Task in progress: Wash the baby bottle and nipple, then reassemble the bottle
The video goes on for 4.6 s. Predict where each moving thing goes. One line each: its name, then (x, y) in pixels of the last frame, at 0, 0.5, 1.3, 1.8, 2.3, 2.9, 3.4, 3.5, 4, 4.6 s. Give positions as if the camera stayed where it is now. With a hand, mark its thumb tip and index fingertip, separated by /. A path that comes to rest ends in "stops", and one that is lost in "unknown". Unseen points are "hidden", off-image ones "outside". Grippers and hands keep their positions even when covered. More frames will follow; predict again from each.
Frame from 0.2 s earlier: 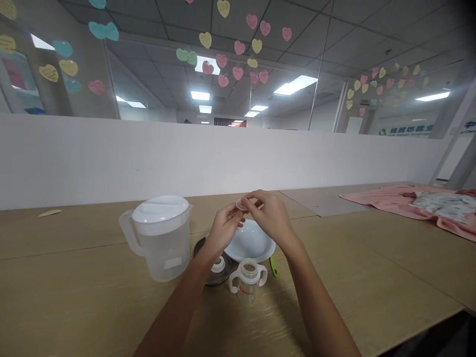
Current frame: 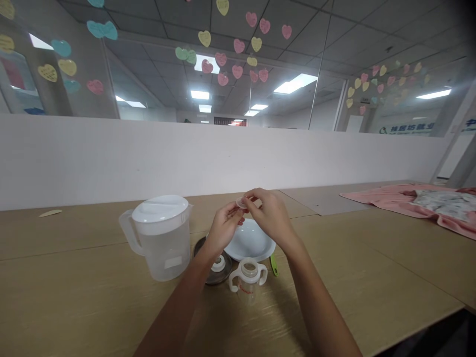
thin wire straw brush: hidden (250, 192) (250, 188) (254, 184) (268, 180) (268, 179) (275, 186) (266, 201) hidden hidden
left hand: (248, 207)/(251, 206) (250, 210)/(253, 213) (248, 210)/(252, 213) (249, 210)/(251, 220) (249, 211)/(253, 222) (246, 209)/(250, 220) (237, 212)/(239, 223) (236, 212)/(238, 223) (240, 216)/(243, 225) (241, 210)/(237, 207)
right hand: (245, 199)/(243, 204) (248, 193)/(248, 198) (250, 195)/(249, 201) (251, 195)/(250, 197) (262, 184)/(260, 186) (258, 186)/(255, 198) (267, 194)/(265, 198) (260, 206)/(260, 209) (258, 212)/(260, 210) (241, 210)/(237, 205)

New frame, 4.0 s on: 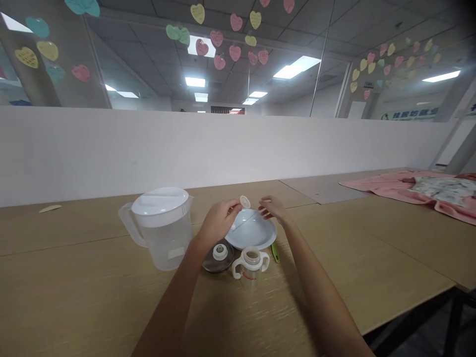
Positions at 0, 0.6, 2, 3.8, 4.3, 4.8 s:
weighted bottle straw with clear disc: (243, 204) (241, 200) (257, 235) (255, 206) (243, 229) (241, 229)
left hand: (241, 206)/(244, 215) (242, 201)/(238, 197) (224, 229)/(221, 232) (219, 240)/(219, 242) (221, 242)/(220, 243) unknown
right hand: (259, 202)/(261, 200) (242, 200)/(238, 195) (261, 236)/(255, 234) (254, 206)/(251, 204) (246, 233)/(245, 223) (246, 237)/(235, 220)

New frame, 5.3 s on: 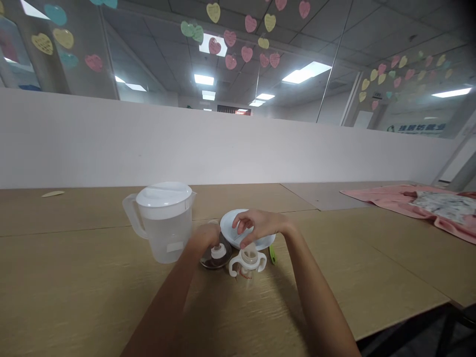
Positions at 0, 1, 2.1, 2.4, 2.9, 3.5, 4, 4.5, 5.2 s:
white screw collar ring: (218, 251) (242, 207) (241, 197) (245, 199) (244, 199) (242, 198) (241, 200) (236, 203) (247, 202)
right hand: (242, 248)/(235, 231) (233, 204)/(232, 184) (233, 196)/(236, 174) (237, 197)/(240, 173) (236, 197)/(237, 175) (233, 199)/(232, 178) (233, 200)/(229, 180) (230, 204)/(223, 186) (235, 198)/(242, 205)

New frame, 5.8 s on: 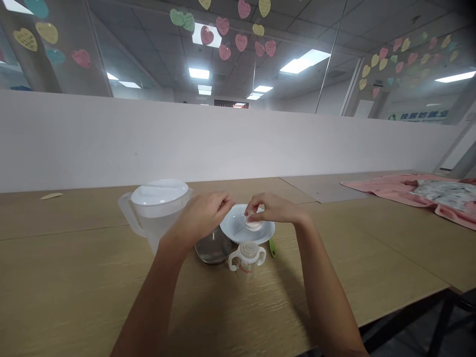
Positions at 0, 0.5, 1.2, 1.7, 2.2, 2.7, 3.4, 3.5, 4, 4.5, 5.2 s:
white screw collar ring: (254, 224) (250, 245) (250, 247) (249, 247) (249, 246) (250, 247) (248, 247) stops
clear silicone nipple: (253, 216) (250, 237) (251, 240) stops
clear domed bottle cap: (212, 234) (212, 234) (212, 234) (212, 234) (212, 234) (212, 234) (212, 234) (212, 234) (209, 227) (219, 231) (252, 242)
left hand: (233, 202)/(222, 216) (230, 221)/(225, 227) (238, 258)/(240, 237) (235, 264)/(238, 253) (239, 267)/(239, 253) (239, 268)/(237, 256) (237, 268)/(237, 256) (238, 270)/(239, 255) (213, 228)/(215, 213) unknown
right hand: (250, 220)/(248, 218) (253, 243)/(250, 236) (247, 242)/(238, 228) (246, 242)/(235, 222) (244, 241)/(237, 222) (245, 240)/(237, 226) (242, 237)/(238, 229) (240, 239)/(238, 229) (236, 217)/(240, 211) (244, 214)/(246, 209) (262, 182)/(254, 183)

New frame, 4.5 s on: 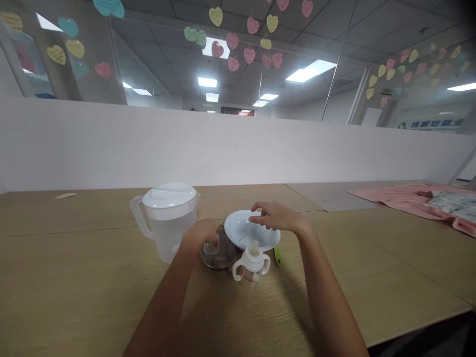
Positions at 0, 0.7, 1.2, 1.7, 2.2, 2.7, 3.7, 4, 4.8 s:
clear domed bottle cap: (230, 235) (258, 246) (260, 248) (256, 244) (260, 252) (257, 251) (263, 228) (259, 222) (255, 231)
right hand: (251, 218)/(252, 214) (270, 187)/(261, 188) (271, 187)/(262, 187) (253, 222)/(253, 220) (243, 257)/(241, 231) (248, 270)/(228, 241) (259, 238)/(240, 216) (257, 220)/(257, 214) (246, 235)/(247, 229)

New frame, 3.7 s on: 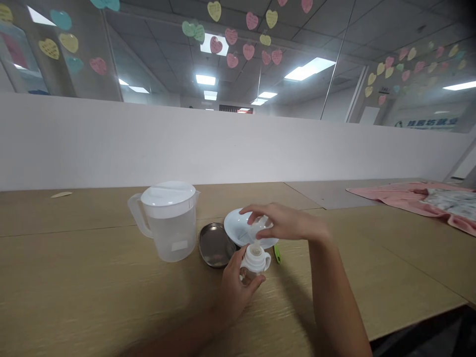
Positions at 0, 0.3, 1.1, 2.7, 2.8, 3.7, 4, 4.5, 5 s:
weighted bottle straw with clear disc: hidden hidden hidden hidden hidden (265, 227) (265, 218) (258, 202) (246, 227)
white screw collar ring: (255, 256) (254, 254) (255, 254) (258, 230) (257, 231) (269, 206) (267, 199) (277, 185) (274, 192)
clear silicone nipple: (256, 249) (255, 247) (256, 247) (260, 220) (259, 222) (270, 196) (270, 189) (283, 178) (279, 185)
left hand: (259, 276)/(251, 248) (258, 278)/(251, 248) (259, 275)/(251, 247) (265, 255)/(245, 218) (262, 254)/(245, 222) (258, 272)/(246, 231) (253, 237)/(247, 216) (253, 209)/(255, 209) (237, 223)/(237, 211)
right hand: (258, 236)/(240, 215) (256, 219)/(256, 212) (245, 234)/(246, 228) (255, 218)/(256, 214) (250, 215)/(248, 213) (266, 187)/(267, 174) (266, 181)/(270, 173) (284, 172)/(288, 171) (277, 178)/(281, 176)

